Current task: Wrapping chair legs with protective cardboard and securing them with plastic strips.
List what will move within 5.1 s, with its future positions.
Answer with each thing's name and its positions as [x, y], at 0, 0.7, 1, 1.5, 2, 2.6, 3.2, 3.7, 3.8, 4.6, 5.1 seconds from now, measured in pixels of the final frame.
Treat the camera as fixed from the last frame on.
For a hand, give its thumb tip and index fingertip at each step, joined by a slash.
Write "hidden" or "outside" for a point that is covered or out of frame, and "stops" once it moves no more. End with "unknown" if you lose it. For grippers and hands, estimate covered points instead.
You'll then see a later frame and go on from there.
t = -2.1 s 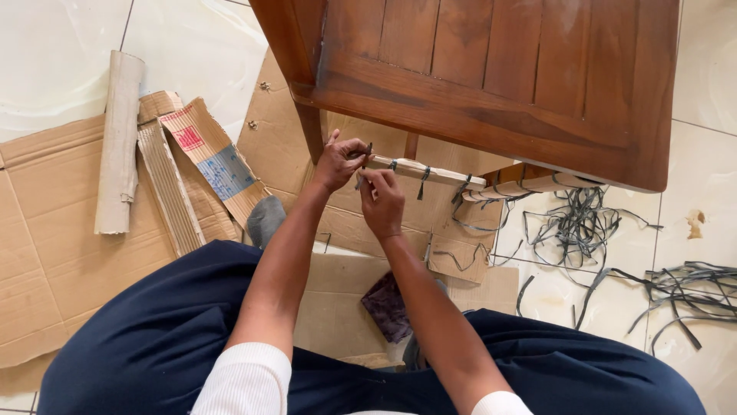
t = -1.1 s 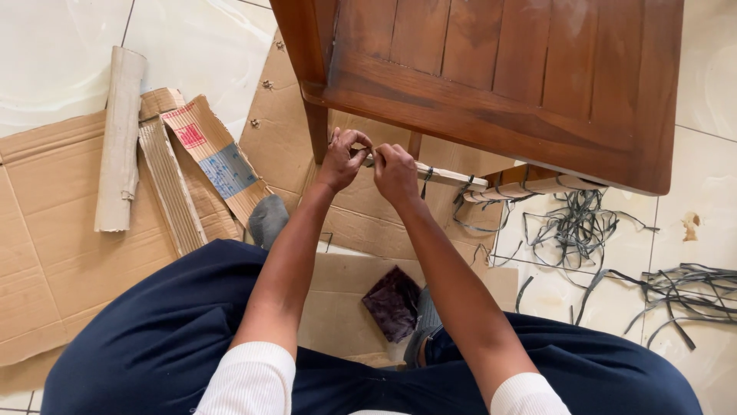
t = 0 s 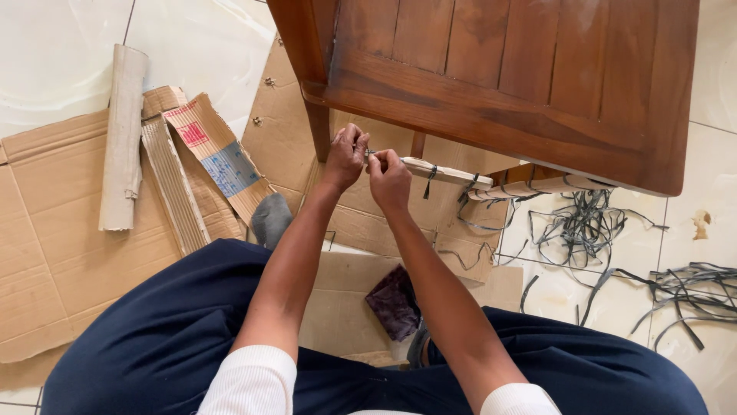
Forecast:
left hand: [365, 135]/[359, 139] [360, 125]/[354, 131] [362, 123]/[356, 130] [367, 131]/[361, 141] [365, 138]/[370, 139] [368, 152]/[366, 150] stops
right hand: [371, 155]/[374, 159] [369, 172]/[370, 173] [369, 172]/[369, 174] [377, 161]/[372, 157] [373, 152]/[369, 151] [372, 154]/[377, 155] [375, 152]/[376, 151] [376, 152]/[377, 149] [376, 153]/[376, 148] [374, 156]/[373, 151] [374, 155]/[372, 152]

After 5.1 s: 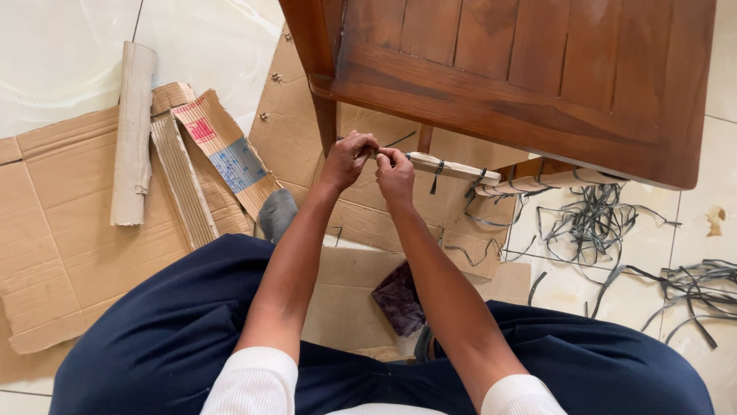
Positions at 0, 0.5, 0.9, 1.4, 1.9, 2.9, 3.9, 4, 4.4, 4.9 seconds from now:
dark plastic strip: [381, 148] [377, 152] [382, 152] [376, 151] [376, 158] [372, 164] [365, 150] stops
crinkled dark plastic strip: [473, 256] [473, 256] [473, 256] [473, 256] [473, 256] [473, 256] [467, 242] [474, 242] [509, 252] [566, 240]
left hand: [371, 149]/[374, 145] [372, 142]/[373, 138] [378, 146]/[373, 145] [374, 137]/[368, 139] [371, 134]/[365, 137] [370, 133]/[366, 137] [384, 219]/[384, 206] [390, 223]/[392, 213] [411, 233]/[412, 224] [422, 222]/[421, 215]
right hand: [380, 153]/[379, 151] [381, 156]/[378, 148] [380, 154]/[379, 149] [378, 158]/[378, 153] [377, 163]/[375, 164] [376, 191]/[373, 194] [465, 229]/[467, 220] [467, 234]/[470, 227] [494, 258]/[495, 257] [546, 230]/[543, 232]

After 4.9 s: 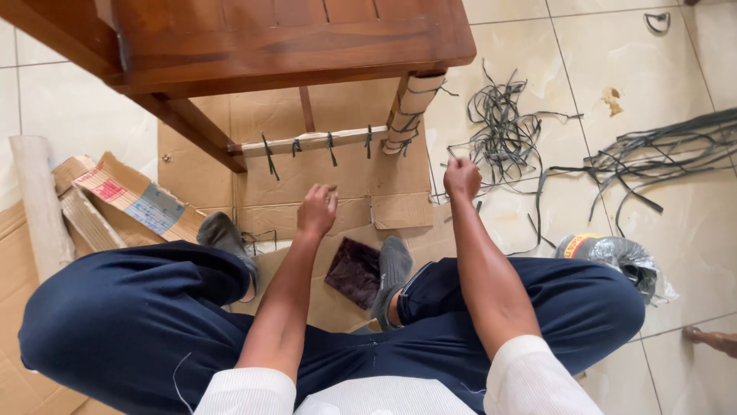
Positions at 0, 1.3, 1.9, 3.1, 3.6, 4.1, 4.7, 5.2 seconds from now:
wooden chair: [265, 52] outside outside outside [259, 36] stops
cardboard piece with red print and grey tape: [138, 198] [138, 198] [138, 198] [138, 198] [138, 198] [141, 235] [143, 188] [264, 175]
crinkled dark plastic strip: [455, 153] hidden [450, 202] stops
left hand: [335, 194]/[334, 188] outside outside [269, 75]/[225, 68] [223, 144]/[206, 136] [213, 233]/[197, 232] [184, 207]/[165, 209] [277, 217]/[281, 206]
right hand: [453, 157]/[455, 161] outside outside outside [403, 37]/[423, 11] [307, 201]/[310, 189] [292, 210]/[294, 204] [273, 208]/[267, 171]

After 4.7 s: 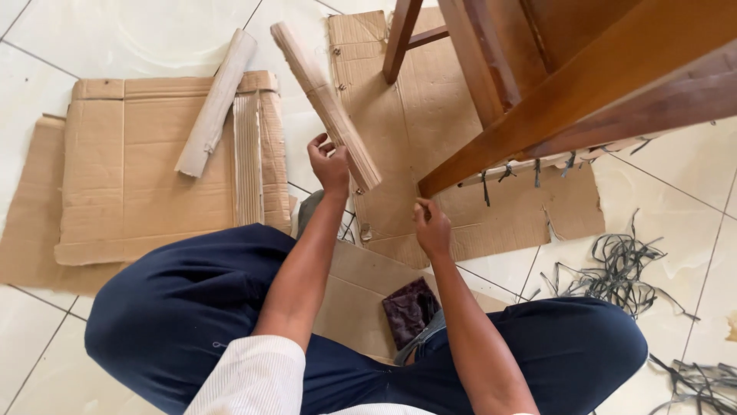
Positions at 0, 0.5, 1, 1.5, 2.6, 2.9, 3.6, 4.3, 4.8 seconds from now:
cardboard piece with red print and grey tape: [327, 108] [425, 166] [469, 171] [485, 168] [474, 168] [467, 174] [462, 183] [463, 198] [463, 198]
crinkled dark plastic strip: [541, 295] [541, 295] [541, 295] [541, 295] [541, 295] [541, 295] [541, 295] [539, 304] [572, 273]
left hand: [343, 144]/[328, 135] [394, 201]/[405, 195] [443, 194]/[448, 153] [490, 180]/[473, 136] [505, 175]/[496, 147] [500, 178]/[486, 153] [494, 203]/[451, 158] [484, 281]/[481, 276] [497, 266]/[492, 263]
right hand: [417, 207]/[419, 202] [422, 199]/[440, 168] [466, 195]/[474, 185] [479, 192]/[503, 171] [454, 197]/[482, 174] [461, 204]/[479, 177] [484, 244]/[500, 229] [549, 312]/[562, 321] [559, 282]/[558, 278]

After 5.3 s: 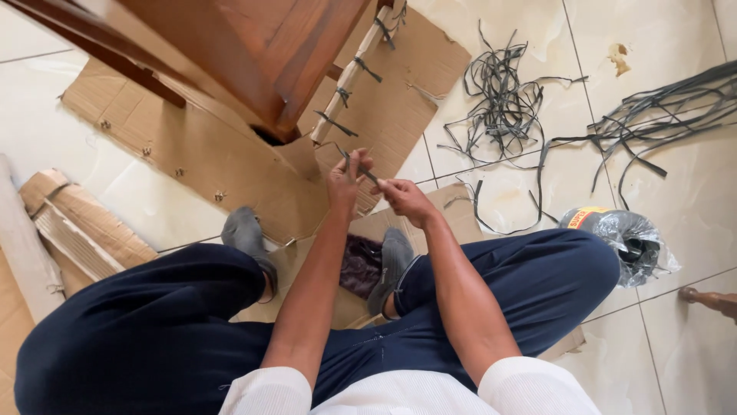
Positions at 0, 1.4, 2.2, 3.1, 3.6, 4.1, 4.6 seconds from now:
crinkled dark plastic strip: [364, 171] [357, 171] [383, 156] [480, 130] [486, 126] [357, 162] [350, 158]
left hand: [356, 155]/[366, 152] [351, 155]/[360, 152] [382, 177]/[384, 170] [313, 205]/[311, 204] [267, 209]/[265, 206] [366, 161]/[369, 157] [358, 161]/[368, 159]
right hand: [380, 183]/[372, 194] [368, 192]/[367, 194] [383, 168]/[381, 169] [484, 134]/[475, 142] [500, 133]/[489, 135] [381, 163]/[379, 166] [377, 167]/[374, 167]

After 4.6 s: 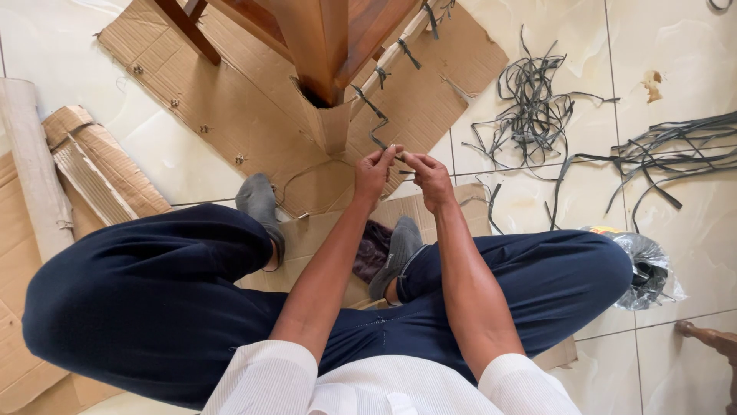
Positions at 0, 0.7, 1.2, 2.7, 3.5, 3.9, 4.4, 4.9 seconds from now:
cardboard piece with red print and grey tape: [328, 124] [328, 124] [328, 124] [328, 124] [331, 115] [335, 111] [331, 114] [334, 108]
crinkled dark plastic strip: [385, 144] [386, 154] [368, 158] [389, 157] [393, 139] [393, 122] [360, 106] [299, 104]
left hand: [391, 148]/[400, 148] [391, 152]/[400, 148] [346, 147]/[355, 150] [360, 142]/[362, 149] [349, 125]/[300, 107] [361, 106]/[329, 86] [361, 111]/[330, 90] [358, 117]/[341, 82]
right hand: [408, 158]/[404, 157] [402, 154]/[400, 156] [470, 153]/[467, 160] [414, 152]/[413, 168] [398, 141]/[399, 149] [401, 124]/[401, 134] [358, 114]/[353, 109] [320, 122]/[328, 90]

